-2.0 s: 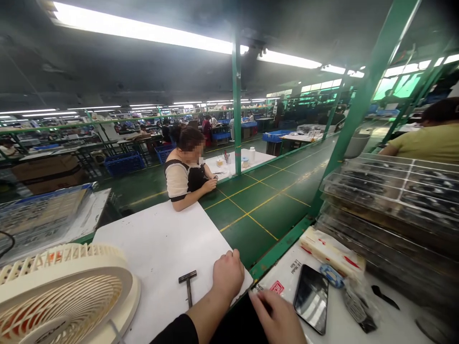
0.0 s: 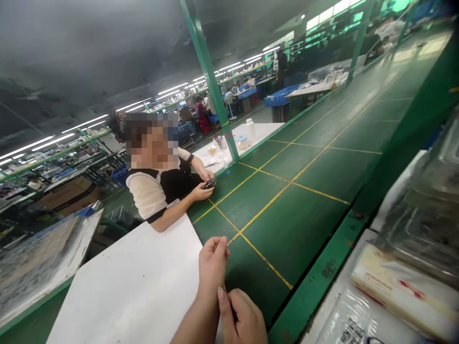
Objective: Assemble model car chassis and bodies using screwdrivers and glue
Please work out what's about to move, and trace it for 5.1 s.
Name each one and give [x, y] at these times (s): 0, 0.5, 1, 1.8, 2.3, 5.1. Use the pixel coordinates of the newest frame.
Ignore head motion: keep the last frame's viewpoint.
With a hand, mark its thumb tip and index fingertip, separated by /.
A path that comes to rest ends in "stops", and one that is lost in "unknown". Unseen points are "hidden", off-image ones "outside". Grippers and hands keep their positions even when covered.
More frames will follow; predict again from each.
dark model car body: [209, 183] [213, 189] [209, 192] [185, 339] [186, 334] [200, 301]
left hand: [225, 232]/[225, 246] [217, 187]/[208, 184] [215, 189]/[206, 182] [200, 320]/[202, 306] [209, 328]/[202, 301] unknown
right hand: [220, 291]/[225, 318] [215, 290]/[221, 322] [221, 283]/[221, 308] [229, 303]/[216, 298] [230, 306]/[219, 295] [193, 317]/[209, 292]

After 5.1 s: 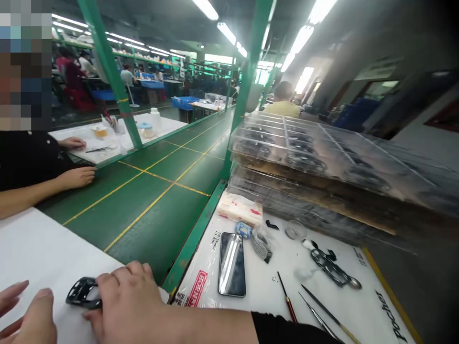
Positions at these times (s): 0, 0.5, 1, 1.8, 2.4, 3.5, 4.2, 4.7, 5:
dark model car body: [87, 293] [82, 303] [75, 315] stops
stack of clear plastic trays: [330, 158] [330, 158] [327, 157] [337, 157] [342, 160] [372, 160] [408, 165] hidden hidden
right hand: [73, 325]/[102, 287] outside/[87, 331] [338, 208]/[351, 171] [345, 199]/[371, 169] [338, 194]/[357, 164] [349, 192]/[353, 165] [354, 191]/[363, 166] unknown

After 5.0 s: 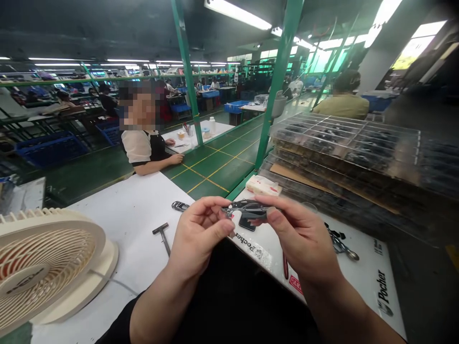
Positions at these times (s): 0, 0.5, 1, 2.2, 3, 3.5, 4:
dark model car body: [247, 210] [234, 216] [236, 218] [231, 233] [172, 182] [166, 187] [164, 183]
left hand: [238, 220]/[229, 204] [236, 222]/[223, 209] [232, 225]/[223, 210] [219, 233]/[214, 223] [167, 173]/[171, 173] [171, 171]/[169, 173] [184, 181]/[179, 182]
right hand: [265, 210]/[256, 199] [253, 220]/[245, 204] [254, 222]/[248, 206] [259, 236]/[252, 229] [276, 250]/[277, 238] [310, 266]/[307, 259] [301, 256]/[296, 250]

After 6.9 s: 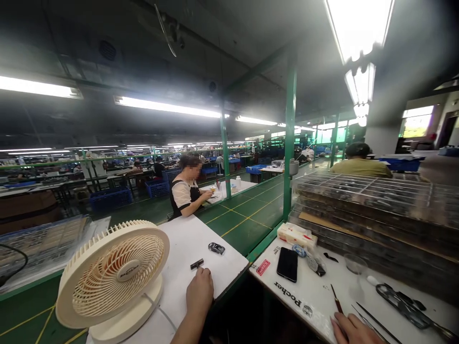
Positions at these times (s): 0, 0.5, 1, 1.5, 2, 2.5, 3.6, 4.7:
dark model car body: [217, 247] [217, 247] [217, 247] [217, 248] [212, 253] [213, 255] [208, 254] [207, 258]
left hand: [207, 274]/[210, 280] [210, 276]/[211, 281] [212, 280]/[213, 281] [211, 276]/[212, 279] [210, 249]/[207, 252] [209, 252]/[210, 249] [202, 245]/[203, 253] [202, 246]/[202, 257]

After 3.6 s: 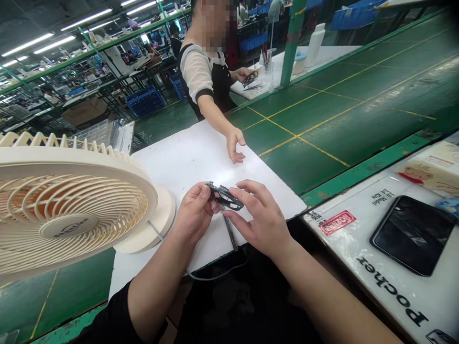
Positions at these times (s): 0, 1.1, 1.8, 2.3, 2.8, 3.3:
left hand: [210, 185]/[215, 192] [213, 183]/[215, 195] [224, 192]/[223, 181] [218, 188]/[218, 186] [220, 192]/[220, 189] [220, 192]/[221, 189]
right hand: [227, 210]/[230, 192] [227, 198]/[224, 188] [229, 188]/[225, 197] [221, 194]/[225, 194] [217, 197]/[222, 200] [215, 200]/[224, 199]

